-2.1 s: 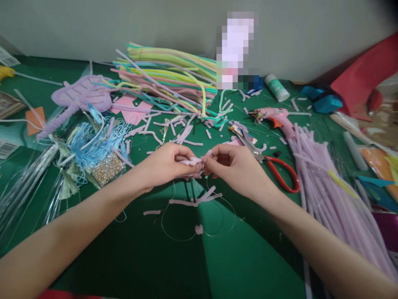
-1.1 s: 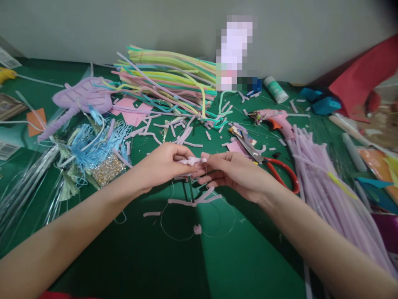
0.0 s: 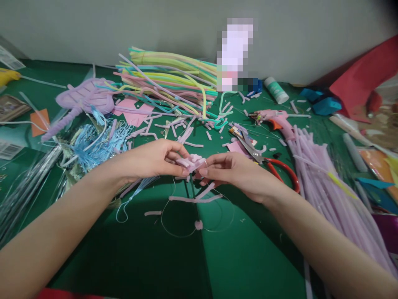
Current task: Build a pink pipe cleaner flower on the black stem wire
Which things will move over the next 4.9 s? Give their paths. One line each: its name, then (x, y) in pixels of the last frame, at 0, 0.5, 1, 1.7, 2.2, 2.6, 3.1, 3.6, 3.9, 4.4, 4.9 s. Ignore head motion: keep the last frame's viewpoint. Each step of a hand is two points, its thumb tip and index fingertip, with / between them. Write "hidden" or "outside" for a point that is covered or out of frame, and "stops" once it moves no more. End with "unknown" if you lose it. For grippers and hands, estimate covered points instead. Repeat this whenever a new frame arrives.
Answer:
left hand: (193, 177)/(193, 166) (200, 174)/(196, 168) (203, 176)/(197, 172) (213, 169)/(204, 172) (211, 173)/(203, 177) (211, 169)/(201, 181) (213, 172)/(202, 181) (207, 164)/(201, 161) (205, 152)/(197, 155) (205, 166)/(199, 173) (205, 170)/(205, 158)
right hand: (195, 172)/(198, 174) (194, 167)/(199, 169) (202, 156)/(206, 166) (202, 158)/(207, 166) (209, 172)/(208, 171) (212, 173)/(210, 172) (215, 169)/(213, 172) (204, 165)/(206, 169) (202, 158)/(203, 162) (201, 161)/(201, 165) (200, 157)/(198, 170)

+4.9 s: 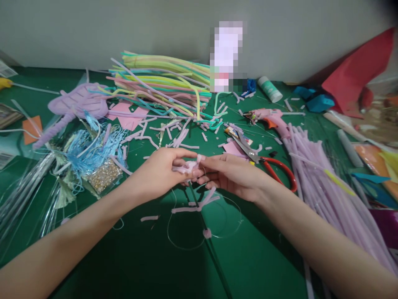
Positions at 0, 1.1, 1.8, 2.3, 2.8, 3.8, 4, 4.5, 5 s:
pink pipe cleaner flower on black stem wire: (197, 188) (195, 185) (203, 175) (202, 173) (200, 178) (196, 186) (196, 185) (201, 183) (202, 186)
long pink pipe cleaner: hidden hidden (162, 167) (189, 165) (193, 132) (215, 168) (195, 174) (197, 190) (182, 177)
left hand: (200, 173)/(201, 160) (193, 174)/(192, 159) (155, 183)/(160, 177) (177, 172)/(178, 170) (185, 146)/(185, 150) (202, 153)/(193, 160) (187, 162)/(184, 163) (182, 165)/(185, 165) (160, 152)/(149, 157)
right hand: (195, 159)/(193, 172) (193, 174)/(191, 175) (196, 160)/(194, 163) (198, 160)/(197, 161) (196, 163)/(195, 162) (186, 173)/(186, 174) (189, 171)/(187, 171) (199, 169)/(193, 168) (199, 171)/(193, 172)

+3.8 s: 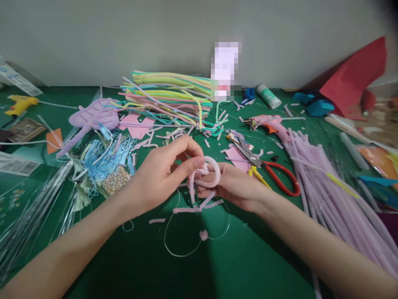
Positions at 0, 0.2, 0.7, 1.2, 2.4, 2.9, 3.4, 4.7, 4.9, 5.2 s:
pink pipe cleaner flower on black stem wire: (200, 189) (201, 188) (204, 186) (206, 188) (202, 182) (201, 188) (200, 184) (206, 193) (205, 191) (205, 197)
long pink pipe cleaner: (216, 172) (199, 178) (202, 193) (187, 182) (163, 168) hidden hidden hidden hidden hidden
left hand: (204, 159)/(197, 165) (192, 167)/(189, 169) (188, 170)/(189, 170) (167, 159)/(157, 163) (172, 142)/(166, 144) (197, 179)/(196, 178) (197, 172)/(195, 170) (184, 177)/(179, 180) stops
right hand: (191, 177)/(191, 178) (194, 175)/(191, 176) (202, 173)/(197, 172) (202, 175)/(197, 176) (195, 170)/(195, 164) (193, 175)/(194, 163) (194, 175)/(198, 180) (195, 181)/(196, 184) (194, 180)/(194, 183) (192, 185)/(193, 187)

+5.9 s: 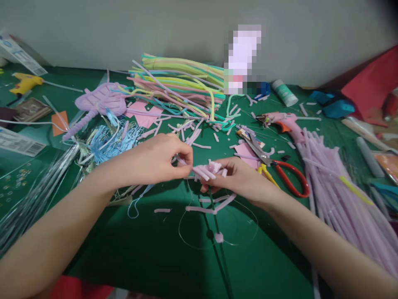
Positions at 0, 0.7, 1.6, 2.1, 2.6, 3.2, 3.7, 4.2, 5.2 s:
pink pipe cleaner flower on black stem wire: (211, 192) (226, 174) (219, 185) (219, 190) (218, 190) (206, 182) (207, 183) (205, 182) (196, 183)
scissors with red and yellow handles: (272, 165) (272, 165) (272, 165) (272, 165) (272, 165) (267, 163) (265, 163) (310, 171) (217, 193)
long pink pipe cleaner: hidden (172, 135) (164, 121) (282, 109) (183, 117) (177, 119) (180, 117) (185, 113) (183, 115)
left hand: (186, 168)/(183, 173) (170, 161)/(150, 175) (208, 162)/(200, 166) (208, 172)/(198, 171) (212, 175)/(196, 178) (196, 167)/(189, 170) (195, 169)/(194, 165) (193, 166)/(193, 162) (189, 166)/(188, 162)
right hand: (198, 186)/(198, 180) (216, 159)/(216, 167) (207, 169)/(205, 174) (205, 176)/(205, 182) (205, 180)/(204, 183) (262, 172)/(269, 166) (268, 186)/(268, 161) (283, 175)/(291, 160) (217, 198)/(223, 193)

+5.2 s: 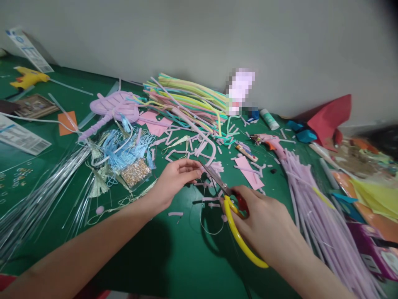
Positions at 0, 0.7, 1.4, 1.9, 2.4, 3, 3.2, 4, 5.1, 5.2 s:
pink pipe cleaner flower on black stem wire: (211, 187) (214, 185) (218, 187) (222, 188) (220, 192) (217, 193) stops
scissors with red and yellow handles: (229, 196) (228, 193) (248, 181) (251, 176) stops
long pink pipe cleaner: (195, 128) (200, 124) (205, 133) stops
left hand: (206, 171)/(202, 168) (205, 172)/(202, 168) (205, 172)/(204, 167) (211, 175)/(210, 166) (218, 181)/(211, 172) (216, 182)/(204, 175) (215, 182)/(205, 174) (217, 184)/(204, 176) (211, 167)/(211, 174) (214, 173)/(212, 175)
right hand: (228, 201)/(231, 197) (222, 193)/(232, 197) (251, 185)/(257, 184) (218, 181)/(218, 178) (215, 181)/(225, 180) (218, 174)/(219, 179) (217, 180)/(219, 181) (215, 176)/(217, 183) (222, 173)/(220, 183) (219, 173)/(220, 185)

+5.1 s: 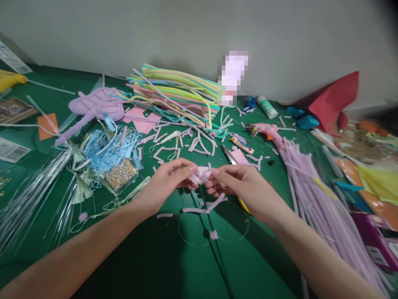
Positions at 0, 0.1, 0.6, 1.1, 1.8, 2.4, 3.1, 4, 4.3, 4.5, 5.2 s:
pink pipe cleaner flower on black stem wire: (204, 194) (204, 195) (204, 201) (204, 188) (227, 191) (218, 189) (221, 195) (218, 194) (217, 196) stops
left hand: (197, 166)/(199, 172) (201, 172)/(200, 173) (203, 179)/(197, 182) (189, 160)/(196, 165) (196, 167)/(196, 155) (198, 169)/(195, 172) (206, 182)/(203, 182) (193, 166)/(199, 165) (208, 177)/(203, 173) (208, 176)/(204, 174) (200, 173)/(198, 178)
right hand: (208, 172)/(208, 182) (205, 172)/(209, 184) (203, 176)/(211, 185) (208, 179)/(207, 177) (202, 172)/(197, 179) (209, 173)/(204, 172) (217, 164)/(199, 170) (220, 159)/(198, 170) (209, 178)/(213, 175) (210, 186)/(209, 190) (206, 193)/(205, 191)

